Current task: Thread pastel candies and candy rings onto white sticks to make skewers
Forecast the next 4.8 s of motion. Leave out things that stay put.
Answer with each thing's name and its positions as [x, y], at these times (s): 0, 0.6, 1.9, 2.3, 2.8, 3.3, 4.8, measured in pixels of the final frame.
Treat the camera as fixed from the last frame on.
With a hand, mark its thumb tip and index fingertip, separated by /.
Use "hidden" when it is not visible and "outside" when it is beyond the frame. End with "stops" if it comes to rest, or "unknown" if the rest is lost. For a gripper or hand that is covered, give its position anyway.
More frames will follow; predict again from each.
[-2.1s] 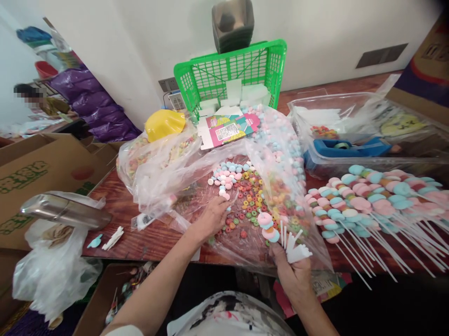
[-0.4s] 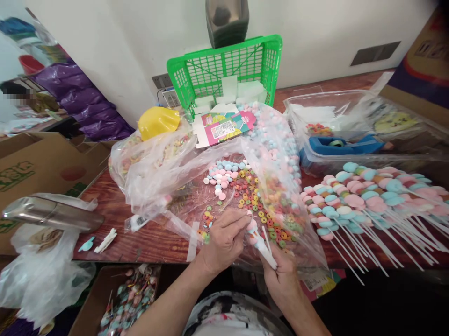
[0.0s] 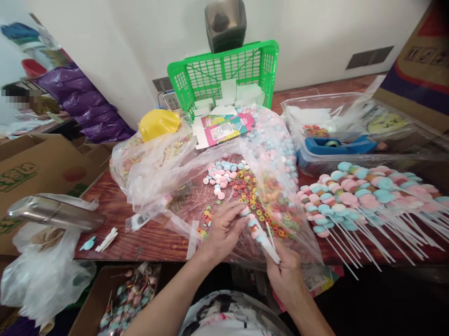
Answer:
bundle of white sticks: [272, 251] [282, 249] [275, 238] [273, 241] hidden hidden [299, 238]
pink and blue candy skewer: [255, 229] [268, 234] [256, 234] [251, 239] hidden hidden [271, 223]
pink and blue pastel candy: [245, 212] [261, 223] [243, 219] [229, 223] [229, 229] [228, 234] [228, 234]
left hand: [248, 221]/[251, 209] [265, 237]/[264, 219] [252, 226]/[253, 217] [235, 230]/[231, 223] [236, 240]/[240, 234] [237, 213]/[241, 214] [240, 201]/[239, 205]
right hand: [267, 248]/[260, 251] [274, 248]/[266, 246] [261, 244]/[271, 264] [264, 250]/[268, 265] unknown

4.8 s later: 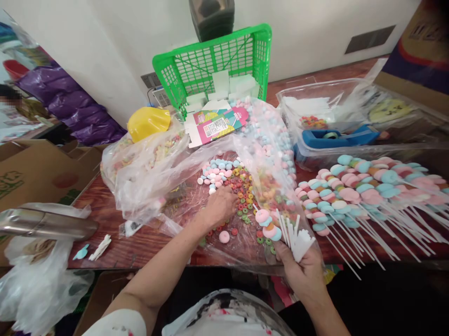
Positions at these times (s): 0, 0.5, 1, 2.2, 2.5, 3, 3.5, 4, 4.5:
bundle of white sticks: [297, 241] [283, 233] [275, 238] [277, 246] [274, 255] [272, 252] [265, 248] [269, 250] [267, 239]
pink and blue candy skewer: [268, 225] [260, 224] [256, 228] [257, 233] [251, 242] [251, 240] [247, 235] [251, 237] [245, 234]
pink and blue pastel candy: [224, 237] [224, 237] hidden [228, 242] [225, 224] [231, 224] [233, 215] [244, 220] [234, 214]
yellow candy ring: hidden [240, 201] [241, 214] [246, 222] [238, 232] [237, 231] [239, 222] hidden hidden
left hand: [236, 201]/[236, 206] [240, 205]/[241, 198] [241, 216]/[242, 214] [232, 242]/[234, 239] [227, 228]/[222, 215] [230, 233]/[236, 226] [231, 224]/[224, 203] [241, 220]/[246, 214] [235, 194]/[239, 214]
right hand: [276, 241]/[281, 259] [268, 240]/[271, 257] [267, 242]/[261, 245] [271, 249]/[264, 253] [267, 257]/[266, 270] [265, 254]/[259, 263] [254, 251]/[253, 263] [259, 250]/[254, 260] [255, 247]/[257, 266]

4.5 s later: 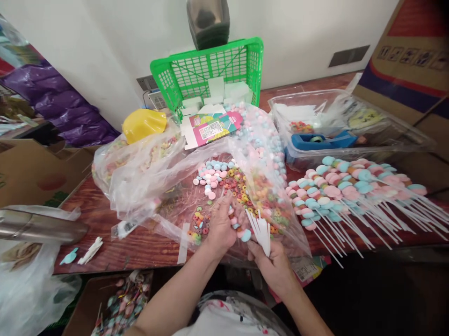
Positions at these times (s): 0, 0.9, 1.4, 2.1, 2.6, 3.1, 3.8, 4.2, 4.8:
bundle of white sticks: [262, 234] [333, 227] [291, 233] [249, 238] [248, 232] [243, 234] [247, 239] [258, 231] [252, 234]
pink and blue candy skewer: [241, 230] [308, 196] hidden hidden hidden hidden hidden hidden hidden
pink and white candy skewer: hidden hidden hidden hidden [232, 217] [232, 217] [231, 219] [241, 209] [239, 216]
pink and blue pastel candy: [231, 211] [293, 172] hidden hidden hidden hidden hidden hidden hidden
pink pastel candy: hidden hidden hidden hidden [217, 194] [219, 202] [221, 206] [234, 199] [233, 206]
left hand: [232, 192]/[235, 211] [258, 185]/[263, 178] [239, 237]/[244, 234] [212, 198]/[214, 199] [221, 194]/[220, 194] [220, 206]/[220, 200] [223, 209]/[221, 202] [215, 193]/[219, 190] [226, 202]/[229, 196]
right hand: [250, 242]/[252, 260] [335, 227]/[318, 213] unknown

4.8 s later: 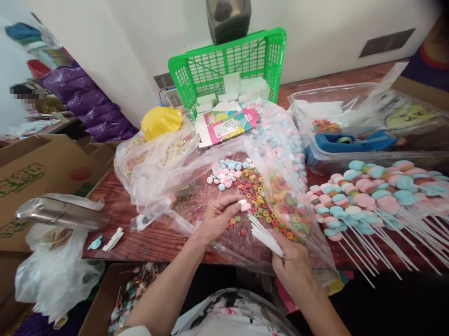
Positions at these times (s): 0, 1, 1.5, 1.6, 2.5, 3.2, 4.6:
bundle of white sticks: [267, 238] [286, 243] [300, 247] [305, 248] [274, 243] [271, 240] [270, 252]
pink and white candy skewer: [253, 217] [267, 226] [278, 222] [281, 222] [264, 224] [266, 225] [263, 232]
pink pastel candy: [246, 207] [271, 232] [283, 229] [285, 228] [269, 228] [272, 229] [268, 236]
white pastel candy: [242, 203] [269, 229] [278, 223] [281, 223] [265, 224] [267, 224] [263, 231]
orange candy ring: hidden hidden hidden hidden [247, 205] [253, 214] [259, 230]
left hand: [242, 204]/[244, 197] [262, 230]/[274, 225] [251, 196]/[249, 199] [252, 196]/[249, 200] [247, 204]/[246, 200] [249, 210]/[249, 205] [228, 200]/[232, 201]
right hand: [280, 250]/[263, 231] [272, 244]/[265, 247] [286, 243]/[278, 233] [288, 243]/[279, 235] [282, 249]/[268, 238] [286, 248]/[272, 237] [283, 251]/[269, 237]

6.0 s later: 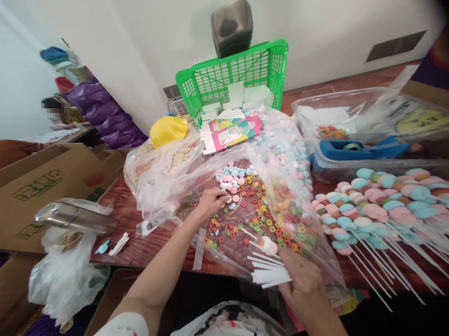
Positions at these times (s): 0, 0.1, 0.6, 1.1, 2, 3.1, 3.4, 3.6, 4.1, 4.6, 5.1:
bundle of white sticks: [272, 271] [271, 270] [270, 256] [267, 260] [262, 263] [268, 260] [266, 261] [280, 251] [323, 254] [315, 256] [320, 259]
pink and white candy skewer: [265, 245] [266, 244] [265, 238] [262, 242] [256, 244] [255, 243] [258, 242] [266, 238] [295, 229] stops
pink pastel candy: [272, 248] [272, 248] [270, 243] [268, 245] [260, 248] hidden hidden [268, 245] [299, 238] stops
white pastel candy: [266, 244] [266, 243] [266, 237] [262, 240] [256, 243] hidden hidden hidden [296, 233] stops
orange candy ring: [260, 242] [260, 240] [260, 235] [258, 238] [251, 240] [253, 240] [264, 237] [272, 235] [295, 230] stops
white pastel candy: hidden hidden [230, 208] [239, 220] [240, 225] [247, 225] [255, 235] [263, 231] [292, 219] stops
left hand: [228, 197]/[230, 199] [229, 199]/[231, 201] [235, 211]/[232, 199] [242, 226]/[234, 209] [241, 228]/[245, 225] [247, 233]/[252, 218] [253, 240]/[260, 225] [258, 240]/[265, 223] [253, 220]/[259, 218] [249, 222]/[259, 221] [257, 225]/[267, 229]
right hand: [286, 264]/[272, 247] [288, 265]/[272, 247] [286, 267]/[269, 248] [286, 271]/[267, 250] [276, 270]/[256, 252] [266, 261]/[253, 258] [265, 261]/[253, 261] [271, 253]/[266, 261] [297, 251]/[292, 255] [296, 253]/[289, 240] [300, 254]/[291, 246]

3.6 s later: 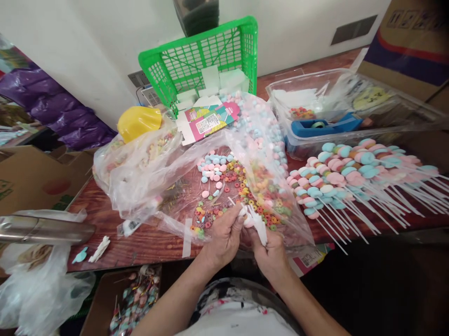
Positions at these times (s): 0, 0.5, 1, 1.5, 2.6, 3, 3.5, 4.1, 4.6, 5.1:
bundle of white sticks: [260, 227] [294, 222] [288, 225] [293, 226] [254, 231] [259, 232] [269, 229] [272, 227] [281, 228] [271, 233]
pink and white candy skewer: [246, 217] [271, 205] [268, 207] [270, 205] [243, 217] [243, 217] [237, 219] [243, 220] [252, 215] [247, 220]
pink pastel candy: [249, 223] [274, 212] [272, 214] [274, 213] [249, 222] [247, 225] [243, 224] [249, 225] [258, 223] [253, 228]
white pastel candy: hidden [272, 209] [270, 210] [272, 209] [251, 218] [244, 221] [240, 220] [247, 222] [255, 219] [250, 224]
orange candy ring: [252, 214] [271, 206] [268, 208] [270, 207] [249, 216] [242, 219] [237, 218] [244, 219] [253, 216] [247, 221]
white pastel candy: [243, 211] [268, 196] [264, 199] [266, 198] [238, 212] [239, 211] [229, 211] [239, 214] [249, 209] [242, 215]
green candy ring: hidden hidden hidden hidden [226, 204] [230, 203] hidden hidden [243, 204] [235, 210]
left hand: [239, 220]/[244, 204] [235, 204]/[241, 201] [232, 206]/[240, 204] [239, 208]/[249, 210] [226, 210]/[229, 205] [229, 210]/[225, 194] [225, 199]/[232, 201] [223, 201]/[235, 203] [217, 188]/[220, 191] [216, 187]/[218, 192]
right hand: [252, 230]/[248, 238] [273, 223]/[270, 228] [273, 226]/[267, 216] [277, 226]/[269, 220] [261, 238]/[249, 234] [252, 234]/[251, 245] [249, 235]/[251, 250] [251, 233]/[256, 249] [261, 231]/[265, 248] [259, 237]/[260, 251]

